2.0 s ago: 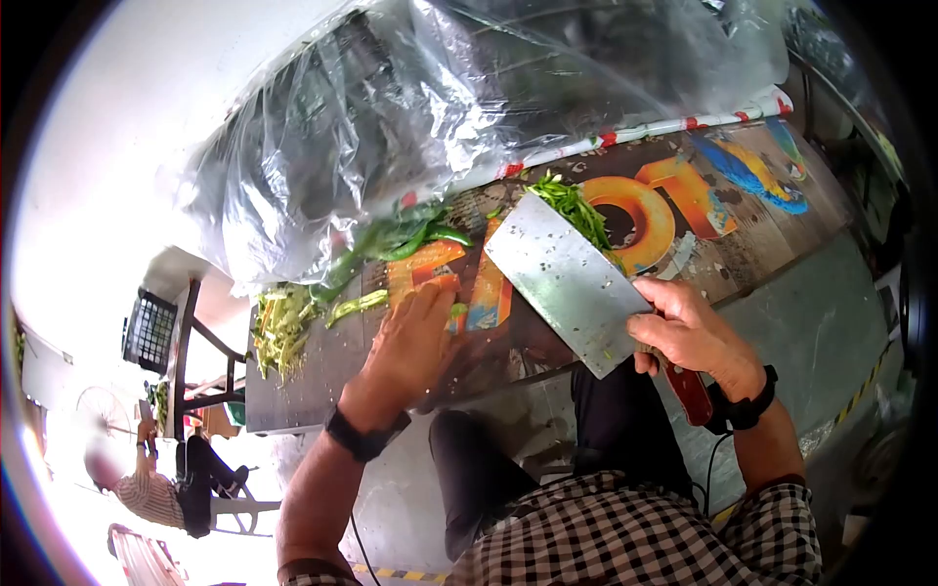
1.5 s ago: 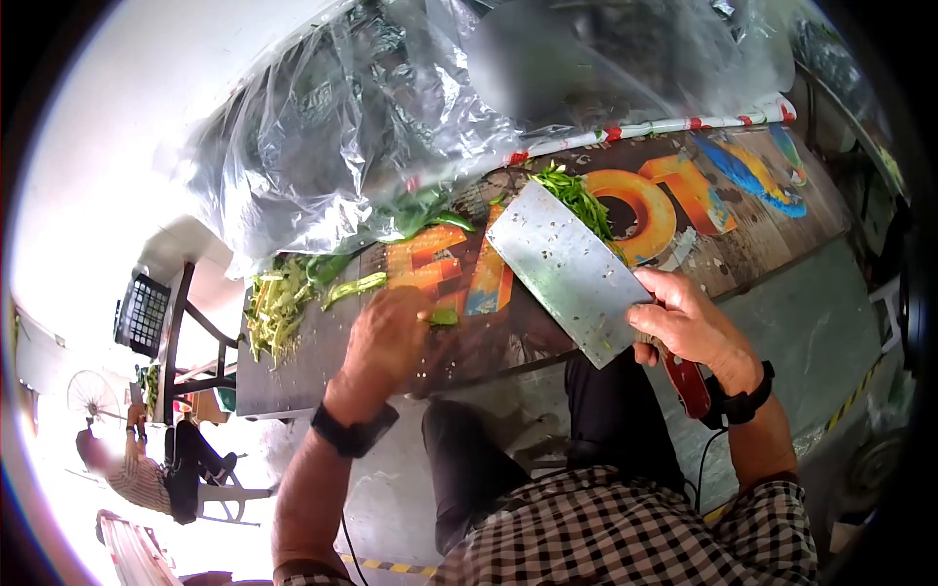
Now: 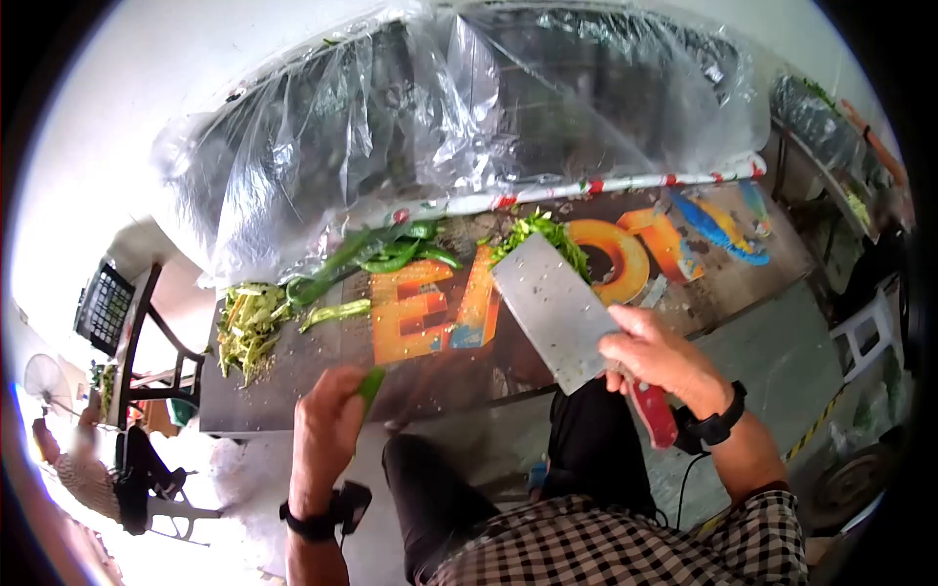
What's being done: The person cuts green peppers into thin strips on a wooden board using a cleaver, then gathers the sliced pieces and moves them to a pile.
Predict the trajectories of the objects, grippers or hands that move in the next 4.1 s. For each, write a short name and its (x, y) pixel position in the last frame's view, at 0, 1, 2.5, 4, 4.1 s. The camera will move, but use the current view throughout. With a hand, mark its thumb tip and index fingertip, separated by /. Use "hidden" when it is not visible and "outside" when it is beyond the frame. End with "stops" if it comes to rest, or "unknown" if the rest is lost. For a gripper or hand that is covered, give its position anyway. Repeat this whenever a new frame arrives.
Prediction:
cleaver with red handle: (558, 315) (520, 314) (498, 307) (399, 335) (407, 333)
green pepper half: (369, 388) (400, 405) (446, 358) (403, 378) (402, 378)
left hand: (359, 397)/(362, 379) (380, 411)/(391, 391) (460, 385)/(464, 359) stops
right hand: (603, 344)/(591, 341) (571, 336)/(560, 330) (569, 330)/(543, 286) (468, 340)/(455, 329) (485, 339)/(478, 328)

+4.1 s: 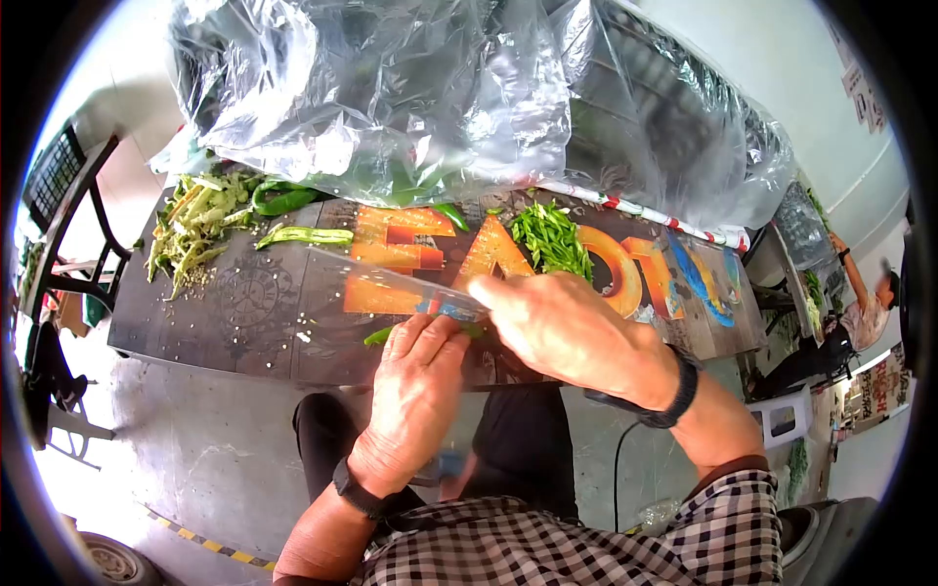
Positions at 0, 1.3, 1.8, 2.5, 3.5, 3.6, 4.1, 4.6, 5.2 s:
cleaver with red handle: (410, 286) (461, 287) (444, 295) (508, 285) (514, 278) (511, 275) (492, 289) (479, 299) (516, 291)
green pepper half: (380, 337) (384, 337) (382, 336) (385, 339) (465, 332) (472, 329) (499, 336) stops
left hand: (452, 366)/(461, 336) (453, 369)/(463, 337) (450, 365)/(460, 337) (449, 359)/(465, 338) (442, 349)/(455, 336) (451, 348)/(462, 336) (474, 362)/(488, 348) (474, 358)/(487, 345) (480, 362)/(492, 344)
right hand: (501, 318)/(500, 303) (538, 333)/(545, 313) (531, 341)/(535, 327) (577, 339)/(581, 321) (578, 328)/(587, 317) (579, 328)/(588, 315) (567, 333)/(580, 323) (556, 340)/(570, 333) (586, 333)/(590, 323)

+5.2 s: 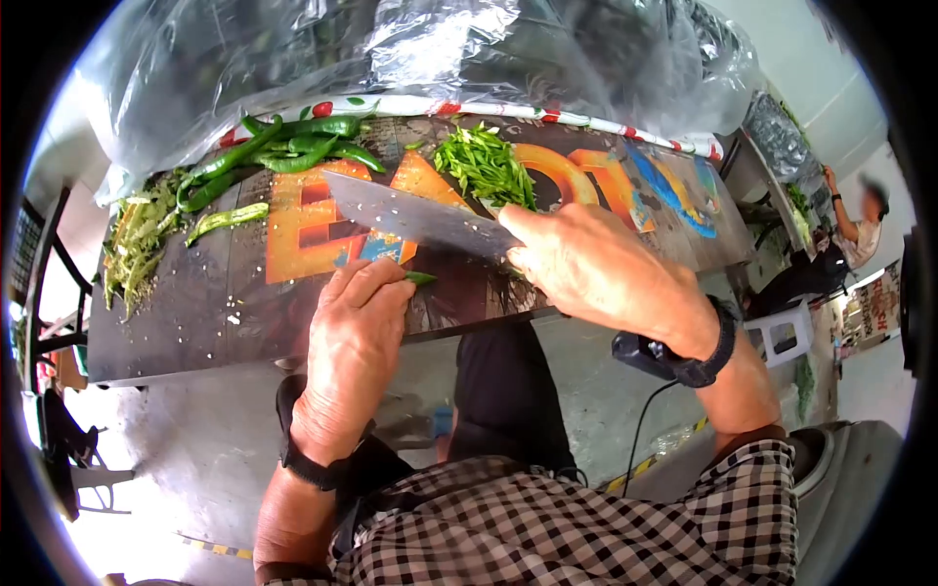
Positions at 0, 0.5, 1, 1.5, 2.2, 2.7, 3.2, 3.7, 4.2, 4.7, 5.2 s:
cleaver with red handle: (425, 221) (388, 232) (356, 246) (408, 222) (387, 246) (334, 238) (397, 216) (370, 250) (378, 241) (370, 235) (330, 244)
green pepper half: (418, 278) (407, 277) (411, 278) (414, 279) (402, 289) (402, 287) (402, 284) (399, 284) (396, 284) (393, 284) (406, 278)
left hand: (406, 309)/(413, 286) (389, 308)/(397, 288) (385, 311)/(394, 291) (395, 306)/(408, 284) (375, 305)/(382, 286) stops
right hand: (520, 255)/(523, 243) (485, 265)/(498, 258) (459, 273)/(462, 260) (502, 260)/(512, 246) (497, 274)/(500, 267) (438, 275)/(437, 259) (504, 261)/(506, 250) (480, 292)/(485, 280) (482, 281)/(484, 269) (485, 265)/(482, 263) (424, 275)/(426, 262)

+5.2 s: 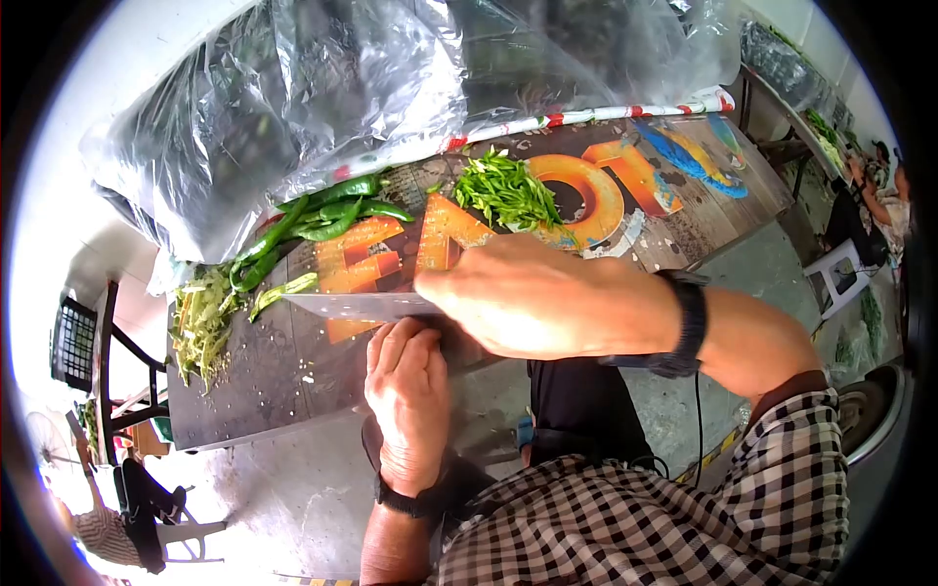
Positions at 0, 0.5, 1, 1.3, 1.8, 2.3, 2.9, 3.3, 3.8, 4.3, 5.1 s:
cleaver with red handle: (374, 306) (418, 268) (420, 285) (422, 286) (400, 287) (423, 268) (387, 290) (412, 253) (399, 281) (404, 228) (398, 276)
left hand: (430, 347)/(434, 333) (452, 333)/(458, 320) (454, 336)/(460, 320) (437, 340)/(438, 319) (439, 337)/(443, 319) (442, 334)/(445, 322) (440, 338)/(443, 321) (440, 336)/(443, 321) (439, 336)/(442, 322) (437, 337)/(440, 324) (424, 332)/(426, 320)
right hand: (462, 315)/(461, 303) (508, 278)/(510, 269) (524, 290)/(525, 288) (521, 295)/(516, 285) (492, 301)/(496, 290) (518, 279)/(524, 279) (475, 303)/(472, 287) (495, 268)/(498, 261) (479, 288)/(482, 278) (484, 245)/(490, 237) (476, 284)/(488, 274)

